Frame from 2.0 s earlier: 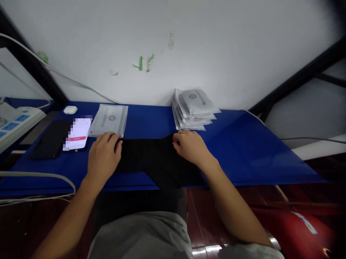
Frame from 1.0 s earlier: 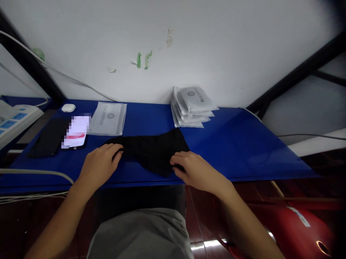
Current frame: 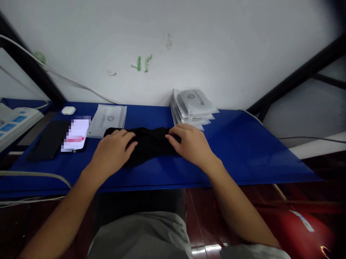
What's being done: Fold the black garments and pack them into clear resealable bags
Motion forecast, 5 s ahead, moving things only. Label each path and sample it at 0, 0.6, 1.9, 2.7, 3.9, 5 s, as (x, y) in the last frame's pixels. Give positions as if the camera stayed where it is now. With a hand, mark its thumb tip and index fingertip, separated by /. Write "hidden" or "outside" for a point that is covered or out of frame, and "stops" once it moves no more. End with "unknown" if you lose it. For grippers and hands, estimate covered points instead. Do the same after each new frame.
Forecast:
black garment: (147, 144) (145, 153) (142, 145) (141, 150) (142, 148) (139, 149)
left hand: (135, 140)/(134, 134) (133, 164)/(131, 147) (132, 135)/(130, 128) (123, 170)/(129, 167) (141, 153)/(139, 142) (132, 170)/(133, 160)
right hand: (168, 134)/(168, 133) (176, 158)/(172, 162) (172, 156)/(172, 146) (180, 134)/(179, 132) (162, 148)/(163, 135) (163, 166)/(160, 157)

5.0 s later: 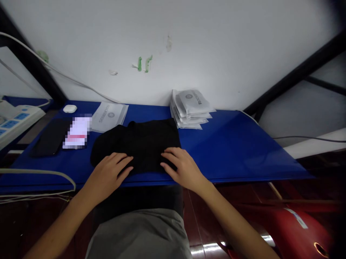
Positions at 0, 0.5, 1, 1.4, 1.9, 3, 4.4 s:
left hand: (132, 166)/(134, 156) (123, 170)/(130, 163) (116, 168)/(122, 163) (114, 166)/(119, 160) (131, 156)/(133, 146) (120, 162)/(129, 153) (142, 158)/(140, 142)
right hand: (162, 162)/(160, 154) (170, 170)/(162, 168) (179, 168)/(170, 166) (184, 165)/(176, 162) (165, 151)/(163, 145) (175, 162)/(164, 156) (161, 155)/(158, 142)

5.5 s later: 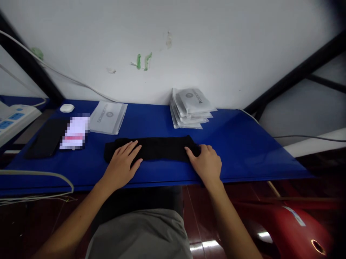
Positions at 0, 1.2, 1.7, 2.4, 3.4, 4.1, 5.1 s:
black garment: (152, 149) (142, 149) (138, 150) (140, 151) (157, 152) (156, 152) (136, 152)
left hand: (141, 159)/(142, 146) (120, 151)/(122, 140) (119, 150)/(121, 140) (116, 150)/(118, 140) (116, 149)/(118, 141) (118, 152)/(120, 145) (105, 145)/(109, 140)
right hand: (187, 147)/(197, 147) (165, 144)/(168, 136) (150, 158)/(152, 142) (157, 154)/(155, 141) (182, 149)/(186, 149) (177, 148)/(187, 142) (131, 165)/(126, 157)

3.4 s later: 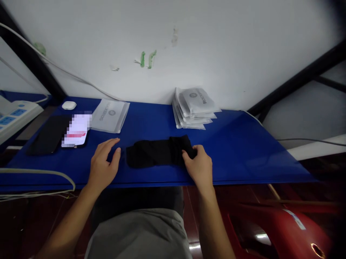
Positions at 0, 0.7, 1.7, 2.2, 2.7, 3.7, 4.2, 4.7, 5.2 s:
black garment: (159, 152) (158, 152) (139, 152) (136, 153) (138, 154) (173, 146) stops
left hand: (118, 149)/(120, 140) (120, 151)/(122, 145) (107, 144)/(111, 139) (108, 144)/(111, 139) (110, 146)/(111, 139) (126, 154)/(124, 142) (125, 154)/(123, 142) (128, 136)/(125, 127) (120, 123)/(119, 124)
right hand: (184, 150)/(189, 149) (179, 149)/(189, 142) (133, 165)/(128, 156) (127, 153)/(137, 139) (132, 155)/(138, 141) (171, 145)/(174, 135) stops

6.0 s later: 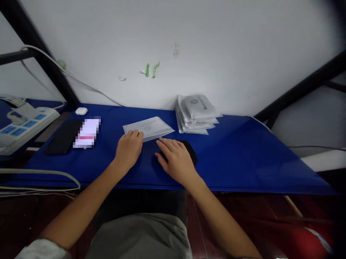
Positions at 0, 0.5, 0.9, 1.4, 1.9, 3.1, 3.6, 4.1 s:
black garment: (185, 152) (185, 152) (185, 152) (175, 152) (164, 158) (157, 165) (157, 165) (156, 170)
clear resealable bag with logo: (148, 129) (152, 134) (151, 136) (146, 132) (145, 131) (144, 132) stops
right hand: (159, 152)/(155, 141) (155, 149)/(152, 151) (153, 153)/(149, 153) (170, 154)/(176, 146) (170, 169)/(158, 150) (156, 181)/(151, 159) (153, 192)/(150, 158) (161, 187)/(150, 164)

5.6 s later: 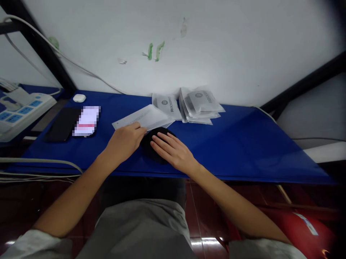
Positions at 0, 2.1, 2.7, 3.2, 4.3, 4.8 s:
black garment: (157, 143) hidden (136, 137) (137, 133) (141, 132) (148, 128)
clear resealable bag with logo: (144, 119) (138, 120) (134, 125) (134, 127) (139, 131) (145, 131)
left hand: (143, 132)/(145, 134) (133, 136)/(139, 130) (127, 139)/(132, 136) (124, 147)/(127, 138) (115, 130)/(122, 131) (119, 129)/(119, 124)

